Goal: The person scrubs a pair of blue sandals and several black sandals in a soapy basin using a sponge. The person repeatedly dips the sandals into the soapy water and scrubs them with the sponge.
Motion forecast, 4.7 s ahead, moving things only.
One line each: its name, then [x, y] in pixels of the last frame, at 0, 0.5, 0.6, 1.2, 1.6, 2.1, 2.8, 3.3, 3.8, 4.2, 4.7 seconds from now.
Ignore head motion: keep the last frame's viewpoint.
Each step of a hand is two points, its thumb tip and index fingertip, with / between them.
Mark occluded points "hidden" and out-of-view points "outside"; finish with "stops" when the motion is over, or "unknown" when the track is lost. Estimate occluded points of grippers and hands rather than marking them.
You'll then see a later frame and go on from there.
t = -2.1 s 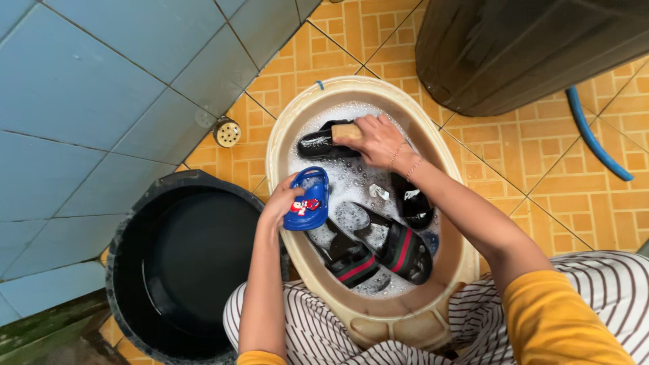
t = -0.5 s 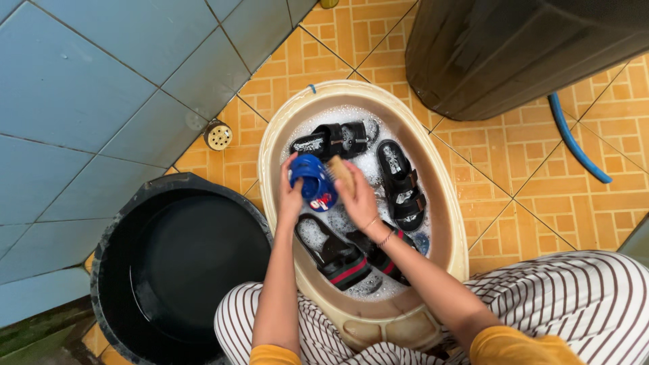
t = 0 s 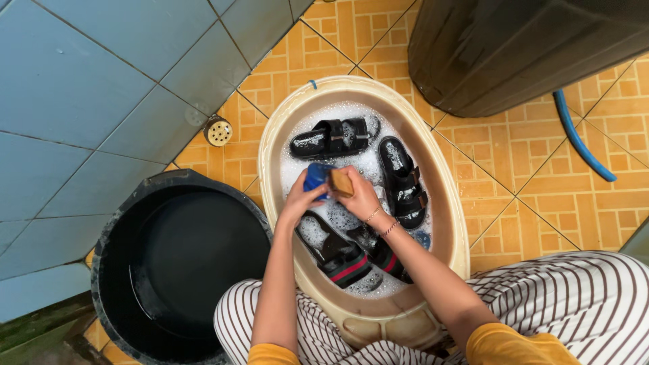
small blue sandal: [317, 179] [327, 184] [322, 184] [315, 183] [316, 177] [319, 179] [317, 179] [313, 181] [319, 183] [325, 173] [318, 193]
wooden scrub brush: [342, 182] [337, 176] [336, 175] [331, 174] [341, 172] [354, 178] [329, 187] [325, 186] [313, 187] [303, 188] [327, 168]
left hand: [326, 188]/[317, 170] [327, 205]/[313, 173] [327, 205]/[313, 173] [321, 205]/[311, 171] [319, 202]/[309, 168] [319, 204]/[307, 170] [327, 199]/[311, 171] [324, 201]/[309, 173] [323, 204]/[309, 175] [311, 191]/[307, 172] [326, 208]/[319, 175]
right hand: [330, 195]/[340, 176] [360, 170]/[360, 178] [340, 175]/[336, 172] [326, 183]/[336, 164] [332, 186]/[344, 168] [353, 180]/[356, 175] [326, 195]/[336, 179] [323, 195]/[334, 181] [355, 183]/[358, 181] [306, 199]/[311, 181] [327, 176]/[333, 161]

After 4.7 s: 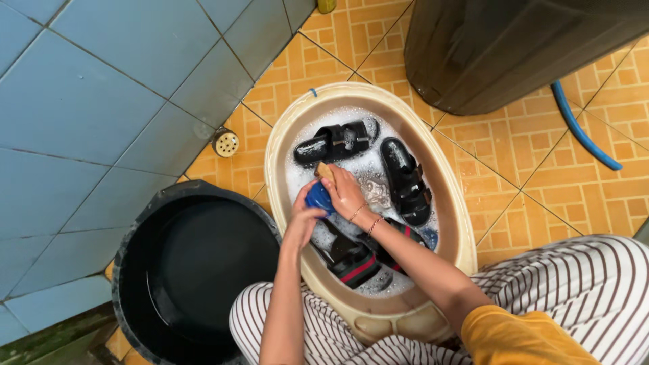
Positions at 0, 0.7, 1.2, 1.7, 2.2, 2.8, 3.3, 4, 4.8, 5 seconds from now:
small blue sandal: [318, 198] [327, 196] [323, 193] [313, 192] [311, 189] [313, 188] [311, 186] [314, 183] [318, 174] [316, 175]
wooden scrub brush: [326, 173] [338, 161] [334, 168] [348, 181] [335, 178] [330, 190] [357, 185] [345, 178] [347, 187] [343, 188]
left hand: [327, 211]/[319, 180] [318, 216]/[309, 181] [320, 210]/[309, 176] [294, 192]/[296, 180] [297, 192]/[295, 180] [300, 189]/[298, 177] [297, 190]/[292, 178] [302, 191]/[298, 179] [311, 194]/[298, 176] [307, 195]/[295, 178]
right hand: [327, 181]/[332, 167] [328, 164]/[339, 147] [325, 177]/[335, 158] [354, 170]/[346, 175] [327, 184]/[335, 167] [323, 207]/[328, 179] [355, 174]/[358, 181] [338, 192]/[345, 175] [329, 188]/[332, 187] [327, 190]/[331, 180]

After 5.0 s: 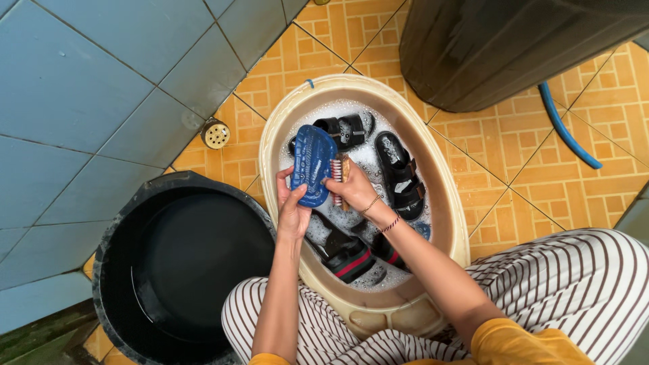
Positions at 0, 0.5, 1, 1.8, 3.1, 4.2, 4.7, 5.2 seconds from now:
small blue sandal: [313, 165] [308, 167] [314, 164] [308, 164] [294, 161] [308, 175] [305, 175] [301, 171]
wooden scrub brush: [341, 179] [339, 180] [345, 183] [330, 179] [355, 175] [318, 154] [315, 162] [308, 175]
left hand: [304, 186]/[292, 168] [299, 189]/[286, 171] [305, 188]/[290, 171] [309, 184]/[295, 170] [289, 183]/[275, 166] [304, 184]/[297, 166] [299, 186]/[292, 166] [293, 184]/[288, 165]
right hand: [325, 181]/[329, 171] [320, 182]/[326, 177] [323, 183]/[331, 169] [323, 186]/[330, 173] [353, 183]/[357, 173] [313, 166]/[313, 141] [312, 169]/[310, 142] [308, 184]/[304, 155]

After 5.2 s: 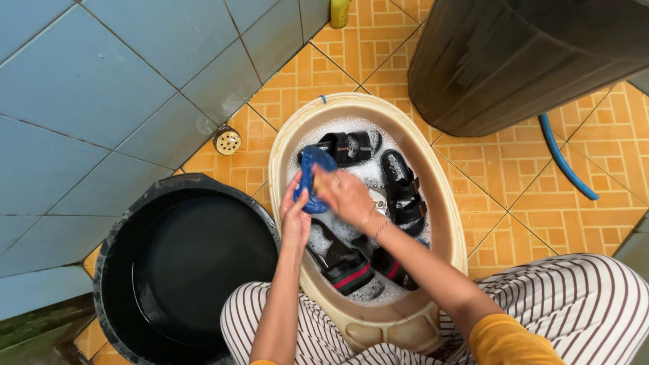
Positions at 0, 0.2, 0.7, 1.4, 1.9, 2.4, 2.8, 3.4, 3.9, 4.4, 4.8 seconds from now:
small blue sandal: [313, 178] [323, 182] [331, 192] [317, 196] [332, 188] [329, 195] [320, 194] [326, 213] [329, 210] [330, 205] [330, 219]
wooden scrub brush: [320, 182] [332, 151] [335, 147] [307, 179] [341, 140] [355, 186] [336, 175] [312, 179] [319, 166] [325, 160] [315, 191]
left hand: [305, 190]/[300, 172] [322, 202]/[310, 173] [331, 216]/[324, 177] [322, 212]/[313, 179] [334, 227]/[308, 172] [331, 204]/[315, 177] [327, 197]/[309, 168] [327, 206]/[320, 189] [332, 210]/[323, 187] [331, 208]/[325, 190] [326, 207]/[320, 193]
right hand: [320, 190]/[318, 163] [327, 161]/[329, 138] [329, 154]/[329, 130] [304, 192]/[303, 182] [339, 131]/[336, 119] [351, 186]/[357, 182] [336, 181]/[340, 167] [305, 192]/[309, 162] [311, 176]/[317, 150] [316, 174]/[320, 148] [309, 203]/[308, 170]

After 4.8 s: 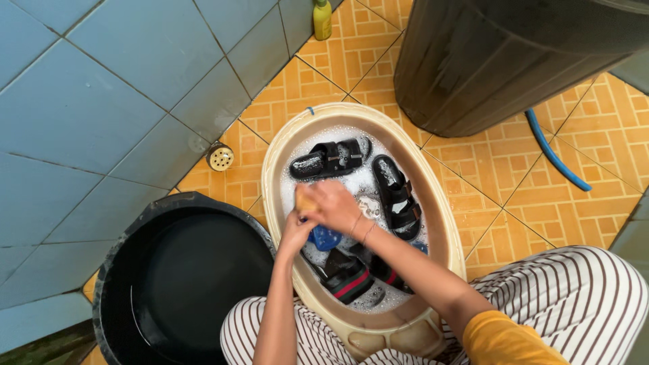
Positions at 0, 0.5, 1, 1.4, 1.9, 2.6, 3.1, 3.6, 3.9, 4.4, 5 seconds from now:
small blue sandal: [323, 228] [315, 206] [294, 200] [295, 198] [303, 196] [298, 191] [294, 195] [297, 198] stops
wooden scrub brush: [305, 201] [347, 197] [303, 180] [317, 174] [329, 170] [351, 200] [319, 171] [314, 180] [321, 173] [302, 181] [301, 169]
left hand: [319, 217]/[313, 203] [319, 213]/[302, 184] [308, 202]/[291, 184] [305, 202]/[289, 190] [305, 200]/[287, 190] [289, 199]/[269, 188] [273, 201]/[275, 193] [284, 199]/[282, 195] [282, 201]/[284, 197] [276, 198]/[286, 190] [276, 194]/[289, 189]
right hand: [299, 213]/[297, 181] [343, 201]/[350, 187] [300, 190]/[303, 167] [305, 181]/[321, 160] [318, 172]/[334, 153] [352, 199]/[359, 199] [307, 178]/[322, 160] [309, 187]/[321, 165] [314, 181]/[323, 162] [297, 191]/[303, 163] [294, 181]/[300, 157]

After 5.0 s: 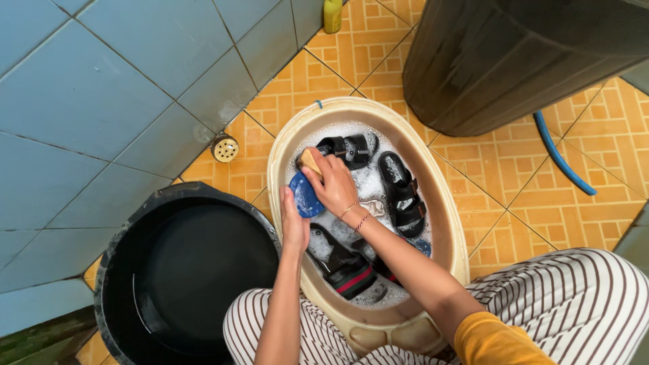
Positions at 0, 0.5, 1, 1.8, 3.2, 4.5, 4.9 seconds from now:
small blue sandal: [305, 193] [290, 185] [305, 185] [310, 184] [324, 212] [327, 206] [321, 202]
wooden scrub brush: [310, 162] [330, 195] [351, 185] [294, 209] [344, 164] [322, 159] [331, 174]
left hand: [283, 187]/[296, 182] [255, 192]/[277, 177] [284, 200]/[283, 166] [283, 189]/[297, 178] [313, 215]/[322, 178] [327, 221]/[312, 182] [321, 216]/[302, 174]
right hand: [303, 174]/[310, 150] [321, 209]/[329, 185] [351, 176]/[348, 181] [292, 221]/[303, 194] [339, 173]/[344, 160] [315, 170]/[319, 143] [324, 181]/[331, 157]

